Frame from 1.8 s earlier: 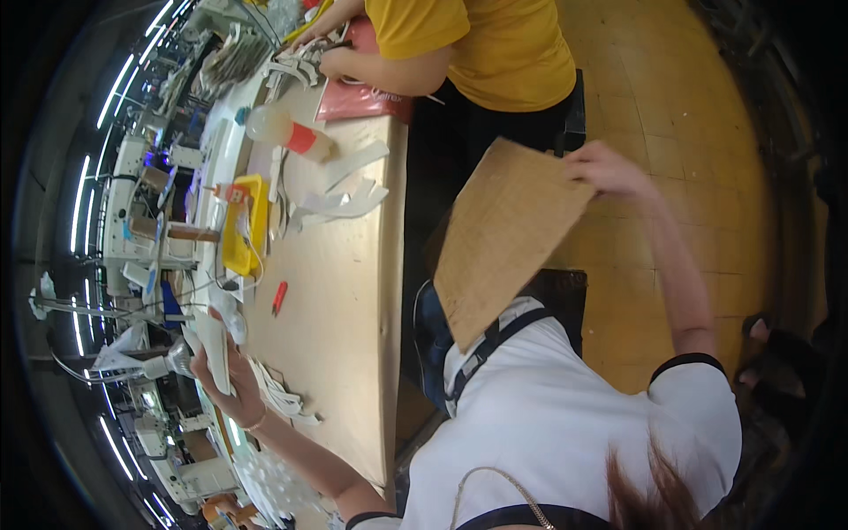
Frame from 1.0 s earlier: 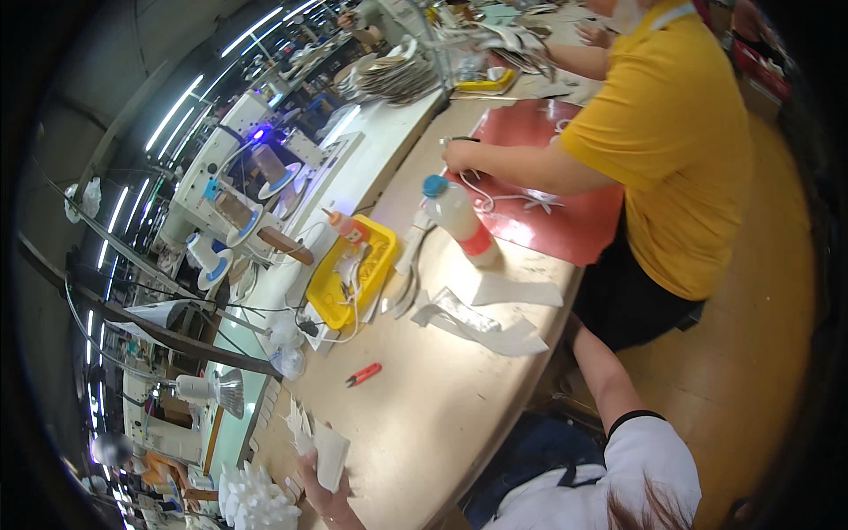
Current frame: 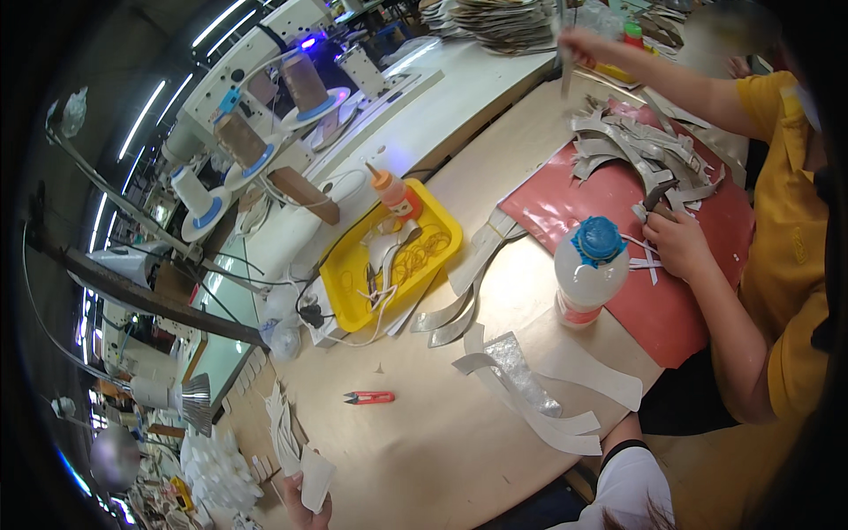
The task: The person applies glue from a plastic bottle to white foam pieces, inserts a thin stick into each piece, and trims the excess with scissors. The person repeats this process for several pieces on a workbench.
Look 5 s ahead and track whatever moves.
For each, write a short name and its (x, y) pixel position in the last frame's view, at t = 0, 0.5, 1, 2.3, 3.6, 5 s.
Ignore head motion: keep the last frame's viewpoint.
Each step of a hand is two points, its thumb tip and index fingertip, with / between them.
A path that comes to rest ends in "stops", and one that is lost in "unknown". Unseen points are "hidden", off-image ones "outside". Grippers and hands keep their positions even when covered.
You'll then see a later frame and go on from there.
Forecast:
plastic glue bottle with red label and blue cap: (588, 272) (588, 272) (588, 272) (588, 272) (588, 272) (598, 464)
white tapered foam piece: (317, 480) (378, 477) (477, 462) (422, 490) outside (467, 509)
white tapered foam piece: hidden (347, 471) (430, 490) (385, 478) stops
left hand: (289, 472)/(301, 453) (352, 474)/(356, 457) (430, 478)/(439, 460) (440, 499)/(422, 486) unknown
right hand: (596, 363)/(603, 358) (623, 379)/(627, 372) (624, 467)/(622, 461) (430, 468)/(424, 446) (592, 362)/(594, 318) (603, 480)/(603, 391)

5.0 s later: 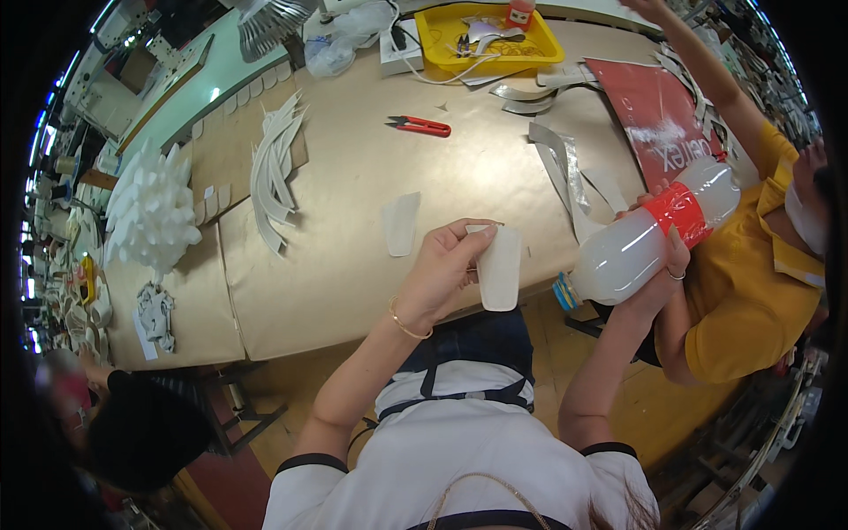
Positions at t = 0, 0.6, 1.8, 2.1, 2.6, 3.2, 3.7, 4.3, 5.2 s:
plastic glue bottle with red label and blue cap: (652, 235) (619, 219) (610, 215) (613, 205) (607, 227) (616, 213) (624, 227) (583, 247) (644, 252)
white tapered foam piece: (498, 268) (484, 274) (468, 201) (468, 201) (468, 201) (468, 201) (468, 201) (468, 201) (474, 218)
white tapered foam piece: (400, 223) (400, 223) (448, 252) (475, 270) (474, 253) (479, 220) (467, 207) (456, 208) (376, 215)
left hand: (490, 230)/(501, 229) (478, 260)/(485, 240) (440, 247)/(453, 225) (471, 262)/(491, 250) (472, 245)/(489, 228) (473, 222)/(486, 198) (457, 208)/(466, 187) (442, 212)/(452, 186) (485, 205)/(477, 200)
right hand: (671, 232)/(656, 189) (628, 213)/(609, 187) (623, 210)/(604, 179) (599, 202)/(619, 166) (570, 239)/(622, 179) (621, 211)/(620, 177) (594, 233)/(633, 180) (522, 273)/(587, 196) (636, 258)/(650, 217)

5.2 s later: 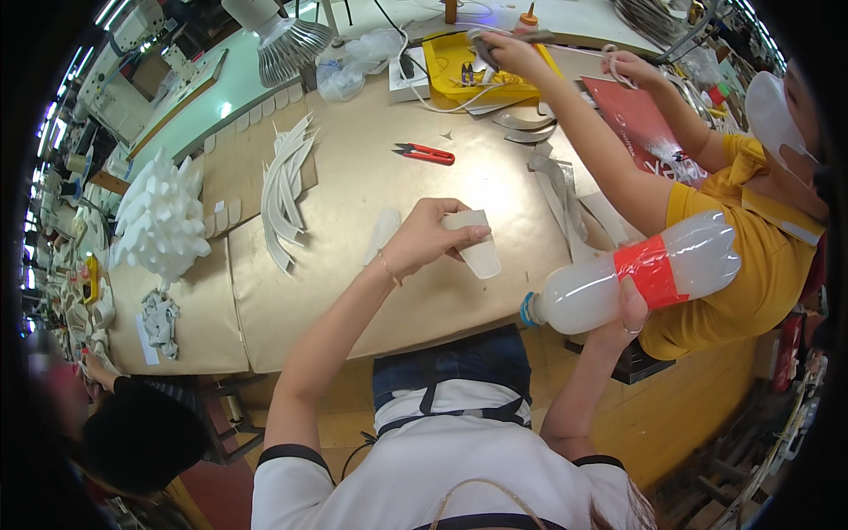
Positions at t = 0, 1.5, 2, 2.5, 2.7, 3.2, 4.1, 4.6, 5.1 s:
plastic glue bottle with red label and blue cap: (636, 276) (650, 284) (649, 230) (644, 262) (649, 277) (645, 269) (643, 264) (615, 292) (670, 171)
white tapered foam piece: (474, 244) (475, 233) (466, 219) (493, 255) (499, 258) (476, 250) (471, 236) (493, 231) (480, 237)
left hand: (485, 231)/(478, 226) (462, 221)/(469, 207) (454, 223)/(459, 205) (500, 264)/(492, 204) (494, 283)/(479, 214) (480, 269)/(455, 196) (445, 227)/(474, 213) (467, 220)/(489, 203) (453, 228)/(470, 227)
right hand: (628, 281)/(643, 242) (608, 297)/(661, 235) (683, 227)/(664, 192) (637, 254)/(651, 223) (606, 255)/(664, 230) (606, 251)/(658, 223) (621, 254)/(640, 224) (562, 276)/(614, 239) (619, 186)/(665, 150)

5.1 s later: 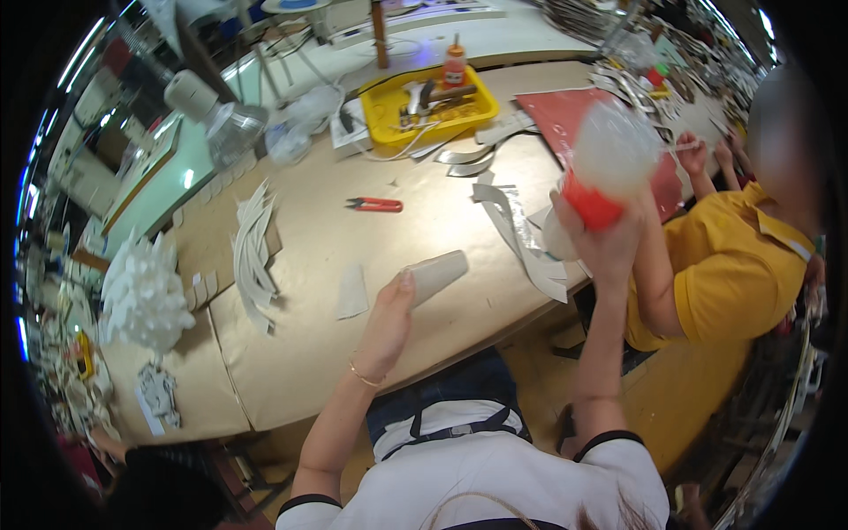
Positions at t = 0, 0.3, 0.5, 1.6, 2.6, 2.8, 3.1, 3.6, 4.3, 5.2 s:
plastic glue bottle with red label and blue cap: (603, 179) (576, 104) (555, 112) (575, 69) (540, 48) stops
white tapered foam piece: (436, 276) (435, 260) (431, 261) stops
left hand: (409, 273)/(427, 267) (410, 252)/(425, 248) (410, 258)/(419, 250) (431, 378)/(440, 371) (386, 312)/(403, 264) (368, 333)/(374, 287) (269, 288)/(357, 201) (249, 369)/(291, 308) (268, 369)/(231, 361) (394, 414)/(397, 408)
right hand: (556, 204)/(595, 159) (575, 131)/(595, 92) (537, 128)/(562, 96) (565, 75)/(568, 67) (523, 67)/(522, 60) (519, 68)/(513, 56) (483, 137)/(485, 127) (537, 278)/(531, 270) (530, 314)/(530, 315) (428, 383)/(429, 380)

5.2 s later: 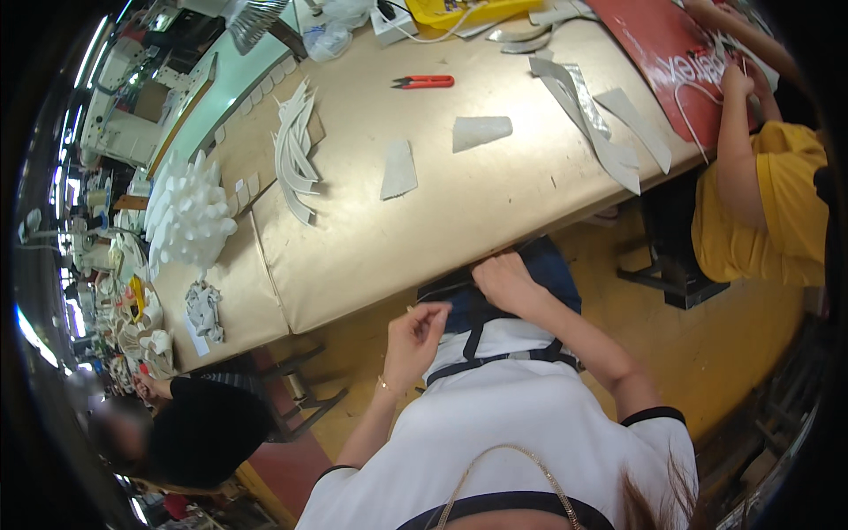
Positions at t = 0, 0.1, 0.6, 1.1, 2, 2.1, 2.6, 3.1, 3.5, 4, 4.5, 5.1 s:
white tapered foam piece: (398, 170) (398, 170) (398, 170) (398, 170) (398, 170) (398, 170) (398, 170) (398, 170) (398, 170) (398, 170) (398, 170) (445, 210)
red thread snips: (424, 82) (424, 82) (424, 82) (424, 82) (481, 97) (522, 161) (539, 217) (690, 190) (678, 189) (668, 176) (676, 207) (685, 266)
thin white strip: hidden hidden (515, 274) (506, 241) (524, 241) (518, 238) (563, 224) (604, 210) (627, 201) (647, 253) (661, 307) (580, 278)
small stack of curved grey pieces: (537, 30) (537, 30) (537, 30) (537, 30) (537, 30) (537, 30) (537, 30) (542, 48) (545, 59) (559, 21) stops
left hand: (443, 313)/(446, 307) (461, 326)/(471, 322) (453, 258)/(478, 253) (425, 213)/(445, 212) (447, 233)/(452, 218) (464, 229)/(469, 211) (489, 228)/(494, 207) (569, 36)/(572, 22) (577, 38)/outside (595, 8)/outside (391, 152)/(378, 138) (440, 241)/(450, 211)
right hand: (485, 285)/(486, 282) (482, 293)/(487, 289) (579, 299)/(585, 291) (604, 277)/(608, 262) (466, 122)/(467, 102) (492, 192)/(484, 155) (496, 240)/(497, 239) (646, 190)/(634, 196) (638, 191)/(628, 192) (628, 181)/(619, 184) (768, 310)/(750, 321) (676, 316)/(663, 313)

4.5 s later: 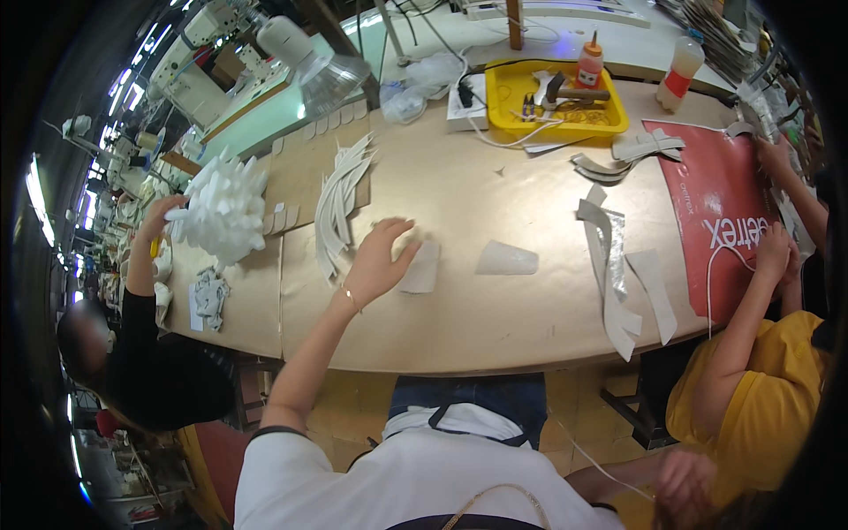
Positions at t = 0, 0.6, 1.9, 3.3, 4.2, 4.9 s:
white tapered foam piece: (421, 268) (446, 318) (451, 314) (451, 314) (474, 326) (479, 328)
red thread snips: (637, 400) (599, 467) (488, 342) (486, 314) (523, 331) (520, 331)
thin white strip: (599, 465) (533, 429) (465, 340) (461, 312) (487, 323) (487, 324)
left hand: (423, 246)/(417, 225) (438, 338)/(456, 316) (460, 344)/(457, 329) (439, 318)/(433, 296) (445, 347)/(460, 310) (446, 348)/(464, 312)
right hand: (688, 500)/(672, 501) (589, 492)/(583, 483) (474, 348)/(483, 350) (482, 320)/(496, 329) (515, 339)/(532, 350) (517, 343)/(527, 351)

